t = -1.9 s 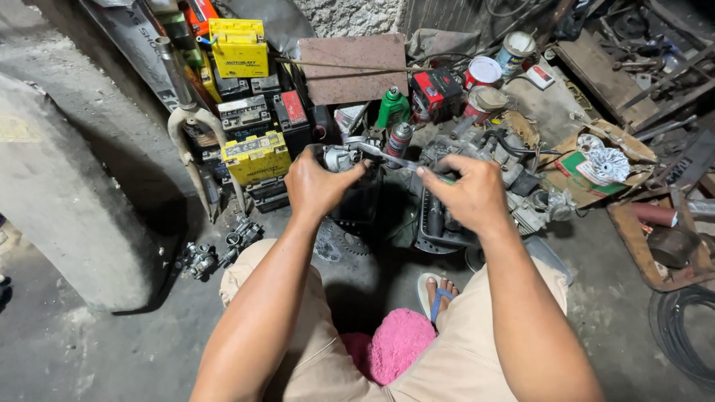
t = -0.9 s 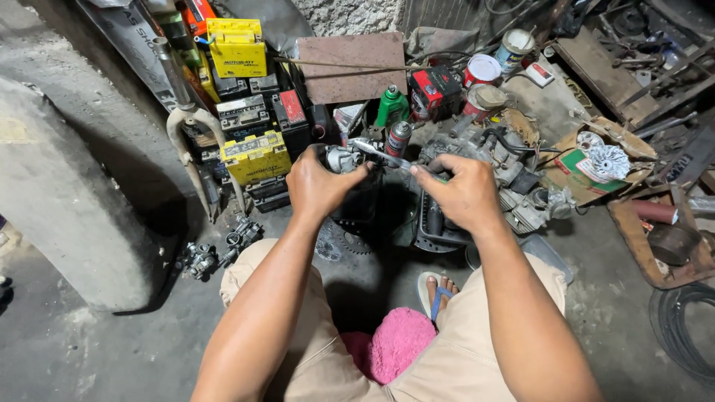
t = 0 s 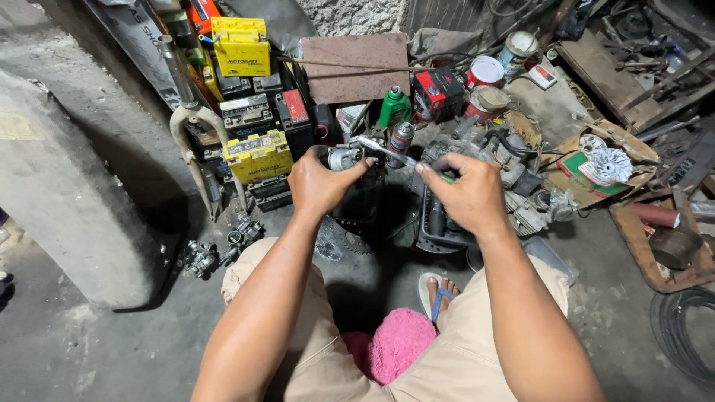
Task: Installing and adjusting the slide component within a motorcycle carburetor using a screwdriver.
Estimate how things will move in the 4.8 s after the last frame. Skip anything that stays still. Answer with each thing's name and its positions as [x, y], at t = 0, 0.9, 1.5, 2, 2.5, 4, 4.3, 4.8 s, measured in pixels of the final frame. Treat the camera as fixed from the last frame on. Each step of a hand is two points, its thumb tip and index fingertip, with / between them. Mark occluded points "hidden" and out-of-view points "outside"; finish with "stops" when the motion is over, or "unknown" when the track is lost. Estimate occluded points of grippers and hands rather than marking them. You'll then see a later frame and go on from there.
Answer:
silver metal carburetor: [350, 159] [355, 155] [360, 152] [362, 148] stops
green-handled toothbrush: [406, 160] [413, 153] [407, 158] [408, 155] [414, 145] [423, 142] [409, 153] [410, 153]
left hand: [367, 165]/[331, 154] [364, 158]/[333, 157] [361, 153]/[338, 158] [362, 153]/[341, 158] [363, 154]/[346, 156] [361, 156]/[337, 154] [360, 156]/[339, 156] [364, 158]/[333, 153]
right hand: [426, 172]/[433, 174] [430, 164]/[442, 169] [422, 168]/[428, 179] [423, 161]/[429, 175] [430, 156]/[435, 168] [438, 157]/[445, 169] [428, 163]/[433, 174] [429, 164]/[435, 174]

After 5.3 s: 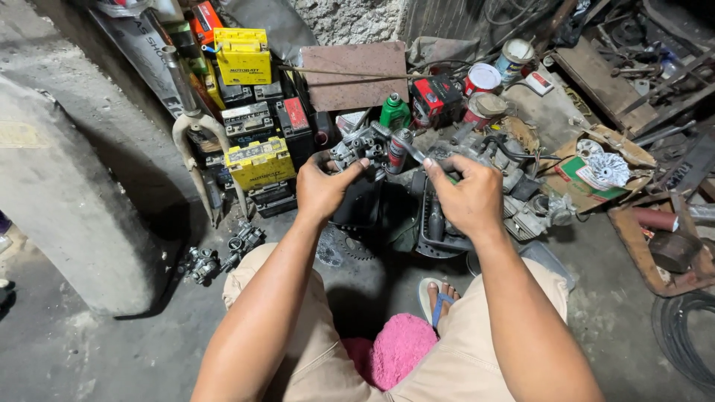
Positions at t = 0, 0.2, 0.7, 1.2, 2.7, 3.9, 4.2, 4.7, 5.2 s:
silver metal carburetor: [360, 151] [362, 148] [351, 140] stops
green-handled toothbrush: [416, 154] [421, 151] [418, 151] [413, 156] [403, 165] [404, 163] [405, 162] [412, 158] [404, 163]
left hand: [363, 165]/[330, 158] [357, 155]/[338, 159] [351, 144]/[338, 157] [343, 142]/[337, 158] stops
right hand: [432, 165]/[435, 175] [437, 163]/[437, 175] [434, 162]/[438, 175] [432, 168]/[435, 179] [418, 175]/[424, 186] [418, 172]/[423, 182] [419, 174]/[425, 183] [430, 171]/[435, 181] [420, 175]/[425, 179]

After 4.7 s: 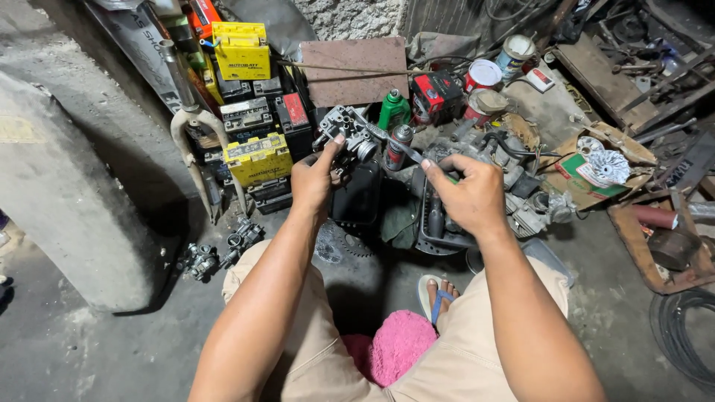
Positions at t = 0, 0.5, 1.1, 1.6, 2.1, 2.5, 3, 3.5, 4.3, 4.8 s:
green-handled toothbrush: [412, 154] [404, 159] [402, 162] [409, 155] [404, 160] [401, 163] [402, 158] [393, 171] [403, 162] [417, 148]
right hand: [430, 168]/[435, 178] [420, 171]/[425, 176] [415, 176]/[425, 183] [425, 166]/[430, 177] [418, 173]/[427, 180] [415, 176]/[417, 184] [420, 169]/[420, 180] [412, 178]/[417, 188] [416, 171]/[425, 177] [433, 163]/[437, 171]

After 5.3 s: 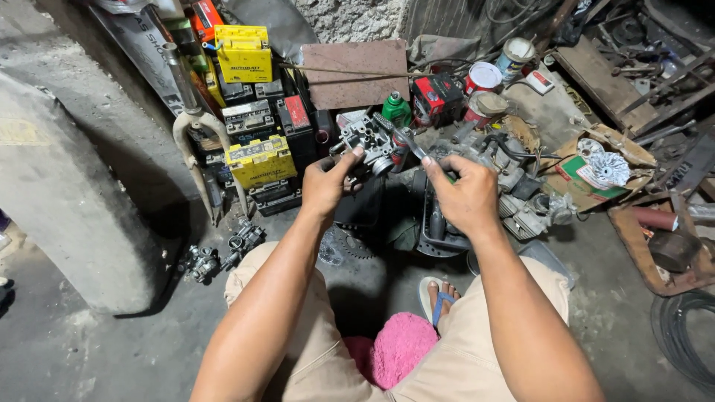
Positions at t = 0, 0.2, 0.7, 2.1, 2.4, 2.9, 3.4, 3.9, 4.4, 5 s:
silver metal carburetor: [368, 146] [374, 147] [360, 141] [351, 137] [369, 147] [344, 134] [368, 147] [345, 134] [352, 135] [361, 138]
green-handled toothbrush: [417, 151] [418, 151] [414, 153] [412, 157] [418, 152] [411, 159] [416, 155] [405, 166] [407, 159] [396, 169]
left hand: [362, 149]/[352, 160] [372, 153]/[359, 161] [358, 147]/[349, 161] [346, 143]/[340, 159] [363, 152]/[354, 165] [340, 138]/[339, 157] [365, 152]/[355, 166] [344, 141]/[338, 154] [354, 141]/[339, 148] [350, 142]/[347, 157]
right hand: [428, 164]/[432, 178] [430, 162]/[432, 175] [430, 165]/[433, 177] [427, 170]/[430, 179] [433, 165]/[432, 180] [424, 169]/[429, 180] [429, 166]/[432, 177] [421, 174]/[426, 183] [420, 169]/[424, 185] [407, 178]/[415, 184]

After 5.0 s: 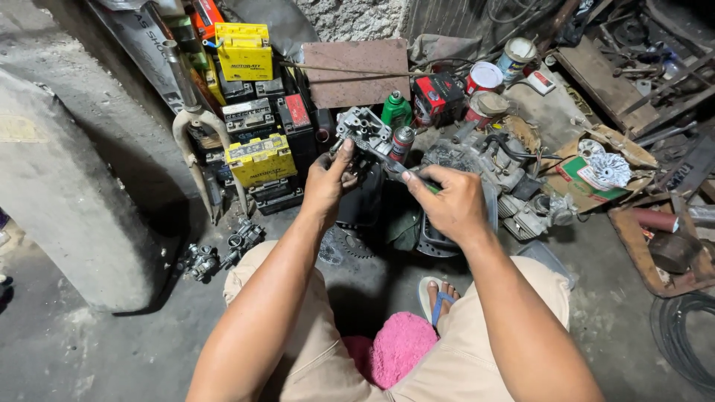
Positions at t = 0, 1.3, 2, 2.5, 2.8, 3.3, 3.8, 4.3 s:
green-handled toothbrush: [397, 168] [403, 166] [410, 158] [415, 155] [416, 156] [425, 155] [425, 161] [421, 170]
left hand: [350, 141]/[348, 156] [370, 155]/[346, 161] [366, 157]/[331, 157] [367, 160]/[332, 155] [370, 163]/[328, 149] [366, 171]/[320, 131] [365, 174]/[322, 127] [364, 178]/[325, 125]
right hand: [408, 177]/[415, 183] [413, 174]/[424, 179] [421, 169]/[432, 177] [430, 166]/[434, 178] [430, 165]/[433, 181] [438, 168]/[447, 181] [442, 174]/[450, 184] [437, 181]/[449, 192]

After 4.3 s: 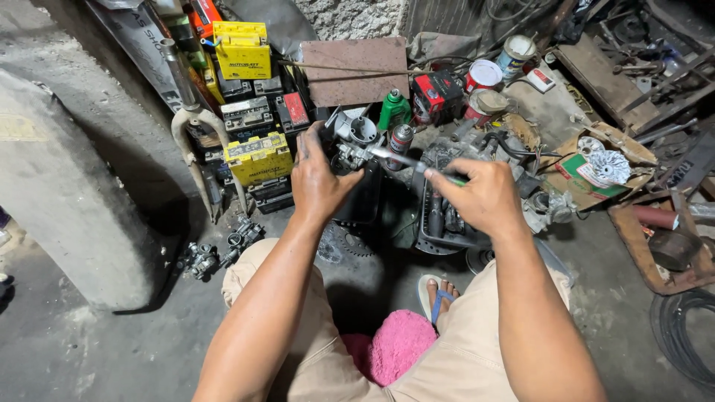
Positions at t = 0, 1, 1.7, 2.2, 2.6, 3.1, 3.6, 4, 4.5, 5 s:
silver metal carburetor: [356, 143] [362, 146] [371, 152] [369, 150] [370, 152] [372, 153] [380, 173] [382, 178] [383, 166] [372, 149]
green-handled toothbrush: [418, 166] [421, 158] [443, 148] [429, 158] [446, 151] [439, 144] [421, 166] [436, 164] [445, 154] [441, 147]
left hand: [361, 174]/[322, 122] [368, 180]/[334, 121] [369, 188]/[345, 130] [369, 181]/[341, 125] [367, 187]/[343, 123] [378, 182]/[345, 130] [378, 206]/[364, 142] [373, 211]/[365, 147] [380, 197]/[362, 140] [360, 166]/[344, 128]
right hand: [434, 176]/[446, 188] [438, 169]/[447, 173] [456, 160]/[469, 161] [446, 166]/[458, 168] [453, 159]/[466, 160] [454, 153]/[463, 156] [437, 167]/[446, 164] [449, 168]/[468, 163] [461, 160]/[475, 164] [457, 156]/[466, 158]

